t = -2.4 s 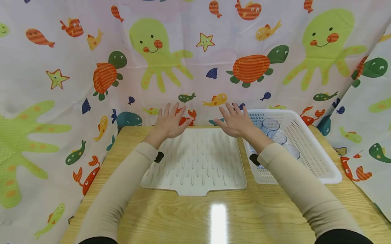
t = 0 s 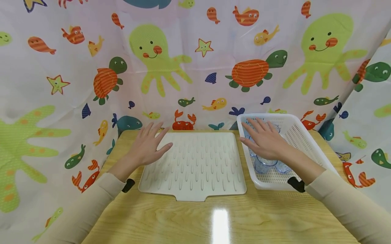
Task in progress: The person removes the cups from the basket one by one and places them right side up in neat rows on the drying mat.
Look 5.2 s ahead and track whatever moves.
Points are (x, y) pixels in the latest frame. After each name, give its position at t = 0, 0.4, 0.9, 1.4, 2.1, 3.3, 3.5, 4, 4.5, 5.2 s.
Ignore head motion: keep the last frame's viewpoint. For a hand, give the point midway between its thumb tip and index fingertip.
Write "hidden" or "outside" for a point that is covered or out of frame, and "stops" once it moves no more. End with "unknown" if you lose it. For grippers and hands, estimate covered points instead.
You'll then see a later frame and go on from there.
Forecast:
left hand: (173, 136) (169, 139) (164, 141) (160, 145) unknown

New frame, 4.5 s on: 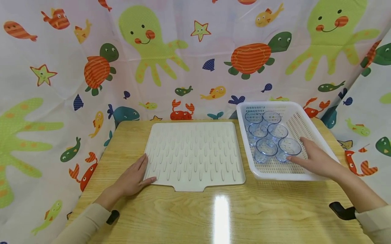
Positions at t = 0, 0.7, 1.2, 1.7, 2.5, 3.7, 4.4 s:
clear blue plastic cup: (288, 150) (288, 150) (288, 150) (286, 150) (286, 151) (293, 145) (292, 143)
right hand: (293, 146) (292, 146) (289, 146) (288, 146) (286, 145) (293, 138) (292, 135)

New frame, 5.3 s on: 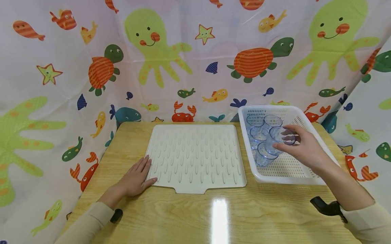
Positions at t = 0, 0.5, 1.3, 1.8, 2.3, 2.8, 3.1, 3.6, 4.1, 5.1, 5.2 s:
clear blue plastic cup: (280, 140) (271, 138) (258, 134) (247, 130) (234, 125) (223, 120) (216, 117) (201, 115) (191, 116) (187, 121) (186, 121)
right hand: (278, 135) (270, 132) (256, 129) (245, 126) (232, 121) (222, 116) (215, 113) (200, 110) (191, 111) (187, 117) (186, 118)

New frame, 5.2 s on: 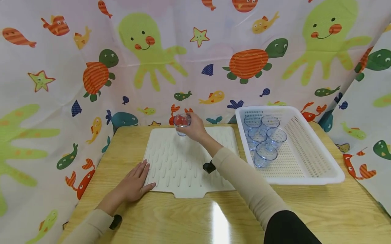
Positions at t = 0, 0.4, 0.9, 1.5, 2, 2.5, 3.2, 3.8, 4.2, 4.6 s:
clear blue plastic cup: (183, 124) (180, 127) (177, 131) stops
right hand: (183, 120) (181, 124) (179, 127) (179, 127) (185, 127) (186, 129) (188, 138) (189, 145) (193, 149) (204, 154)

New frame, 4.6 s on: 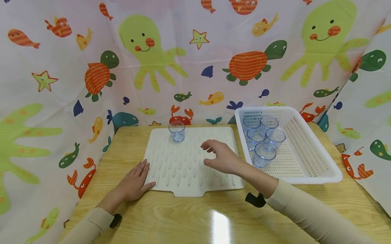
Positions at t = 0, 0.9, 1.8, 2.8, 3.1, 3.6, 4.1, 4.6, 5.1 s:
right hand: (204, 153) (234, 154) (264, 148) (265, 150) (264, 151) (263, 152) (261, 152) (263, 150) (267, 147)

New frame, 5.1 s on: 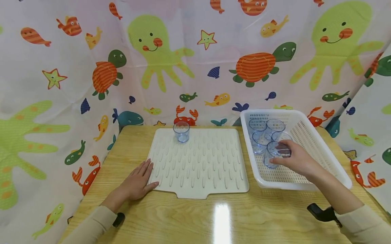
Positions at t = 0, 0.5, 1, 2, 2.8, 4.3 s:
clear blue plastic cup: (276, 155) (274, 152) (268, 149) (238, 141) (207, 139) (200, 123)
right hand: (273, 150) (270, 148) (265, 145) (235, 138) (204, 137) (199, 120)

